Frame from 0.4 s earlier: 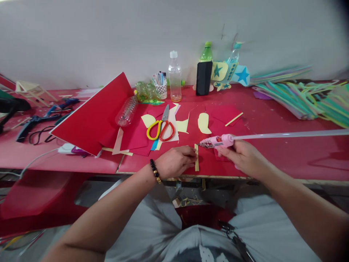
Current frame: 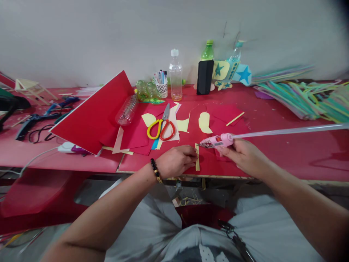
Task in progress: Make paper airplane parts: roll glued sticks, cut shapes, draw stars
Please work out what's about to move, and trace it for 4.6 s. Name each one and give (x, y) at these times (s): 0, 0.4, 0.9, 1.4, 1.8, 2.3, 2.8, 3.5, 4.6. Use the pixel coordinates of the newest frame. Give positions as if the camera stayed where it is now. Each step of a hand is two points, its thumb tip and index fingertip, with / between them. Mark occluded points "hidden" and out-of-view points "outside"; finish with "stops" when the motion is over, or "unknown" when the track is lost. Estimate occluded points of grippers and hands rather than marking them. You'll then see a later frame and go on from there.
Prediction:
pink hot glue gun: (220, 141) (220, 141) (221, 145) (222, 149) (224, 155) (227, 164) (227, 164) (227, 160) (223, 148)
right hand: (218, 147)/(223, 154) (218, 147)/(224, 153) (219, 151)/(221, 153) (221, 156)/(223, 160) (222, 161)/(229, 170) (226, 170)/(223, 171) (227, 171)/(228, 176) (227, 168)/(234, 177) (222, 154)/(227, 161)

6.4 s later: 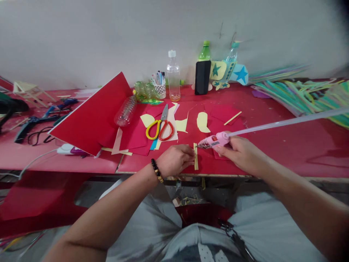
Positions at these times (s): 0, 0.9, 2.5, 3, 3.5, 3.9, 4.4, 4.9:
pink hot glue gun: (217, 140) (216, 138) (268, 143) (264, 144) stops
right hand: (216, 146)/(222, 152) (215, 144)/(225, 150) (278, 143)/(275, 148) (271, 143)/(271, 143) (220, 180)/(207, 175) (209, 179)/(195, 169) stops

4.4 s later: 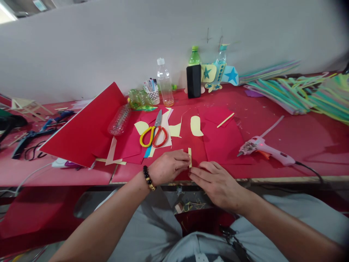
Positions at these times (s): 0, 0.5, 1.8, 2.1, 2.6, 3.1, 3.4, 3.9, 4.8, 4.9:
yellow paper strip rolled into a stick: (190, 159) (191, 159) (192, 160) (191, 161) (191, 163) (192, 162) (192, 162) (192, 162) (191, 168) (192, 167)
left hand: (189, 168)/(193, 168) (190, 168)/(195, 167) (187, 166)/(194, 168) (189, 164)/(194, 164) (192, 165)/(193, 165) (193, 166)/(194, 165) (192, 166)/(194, 165) (192, 166)/(194, 166) (189, 162)/(186, 164) (189, 162)/(187, 164)
right hand: (203, 184)/(190, 176) (202, 184)/(191, 177) (202, 183)/(191, 177) (201, 182)/(190, 177) (207, 178)/(194, 172) (206, 183)/(191, 178) (203, 183)/(190, 177) (203, 183)/(191, 178) (206, 177)/(195, 171) (204, 175)/(195, 168)

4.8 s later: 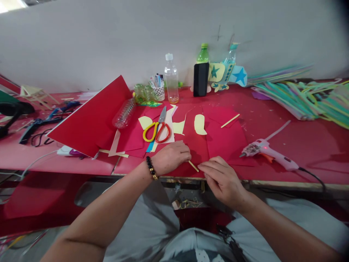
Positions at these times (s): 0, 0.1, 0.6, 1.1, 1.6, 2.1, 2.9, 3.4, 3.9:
yellow paper strip rolled into a stick: (193, 165) (193, 164) (198, 164) (201, 168) (202, 168) (203, 167) (198, 163) (197, 161) (195, 159)
red paper piece: (220, 116) (220, 116) (220, 116) (220, 116) (220, 116) (220, 116) (220, 116) (221, 111) (221, 105)
left hand: (191, 159)/(188, 161) (191, 159)/(189, 161) (195, 163)/(196, 162) (198, 168)/(201, 169) (197, 166)/(199, 168) (196, 166)/(200, 167) (188, 160)/(191, 161) (187, 159)/(189, 160) (186, 158)/(189, 158)
right hand: (207, 175)/(197, 168) (205, 172)/(197, 166) (207, 168)/(203, 169) (208, 171)/(204, 170) (210, 170)/(207, 171) (212, 170)/(208, 172) (230, 115)/(235, 116) (229, 111)/(231, 109) (233, 105)/(234, 106)

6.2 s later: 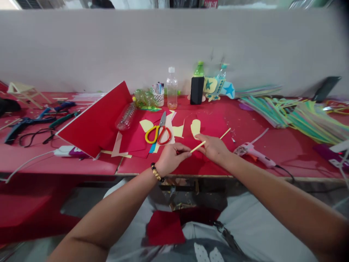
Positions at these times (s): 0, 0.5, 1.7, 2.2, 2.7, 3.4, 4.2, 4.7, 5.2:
yellow paper strip rolled into a stick: (197, 147) (168, 163) (199, 153) (204, 160) (211, 146) (204, 155) (205, 158) stops
red paper piece: (196, 151) (189, 149) (189, 149) (189, 149) (194, 149) (217, 150) stops
red paper sheet: (165, 228) (168, 232) (223, 123) stops
left hand: (193, 153)/(192, 152) (163, 177)/(163, 176) (203, 156)/(197, 160) (207, 162)/(204, 165) (192, 153)/(196, 148) (198, 168)/(207, 158) stops
right hand: (201, 146)/(197, 136) outside/(160, 222) (206, 143)/(202, 139) (213, 151)/(212, 152) (225, 144)/(224, 147) (213, 166)/(214, 172) (215, 168)/(210, 167) (226, 164)/(221, 161) (252, 161)/(254, 153)

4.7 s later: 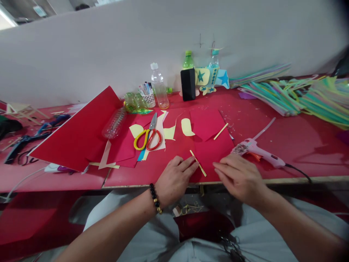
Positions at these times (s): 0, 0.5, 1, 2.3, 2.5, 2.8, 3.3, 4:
pink hot glue gun: (250, 146) (250, 146) (258, 139) (228, 147) (226, 142) (224, 147) (216, 148) (205, 149)
yellow paper strip rolled into a stick: (198, 163) (198, 163) (198, 163) (198, 163) (197, 164) (192, 165) (188, 165) (188, 165)
left hand: (189, 175)/(199, 165) (189, 175)/(200, 165) (191, 176)/(200, 164) (192, 176)/(199, 164) (190, 176)/(198, 164) (184, 177)/(194, 166) (181, 176)/(191, 165) (179, 177)/(190, 164)
right hand: (220, 169)/(214, 166) (255, 161)/(257, 150) (264, 155)/(263, 147) (229, 158)/(225, 154) (223, 155)/(219, 155) (226, 154)/(221, 158) unknown

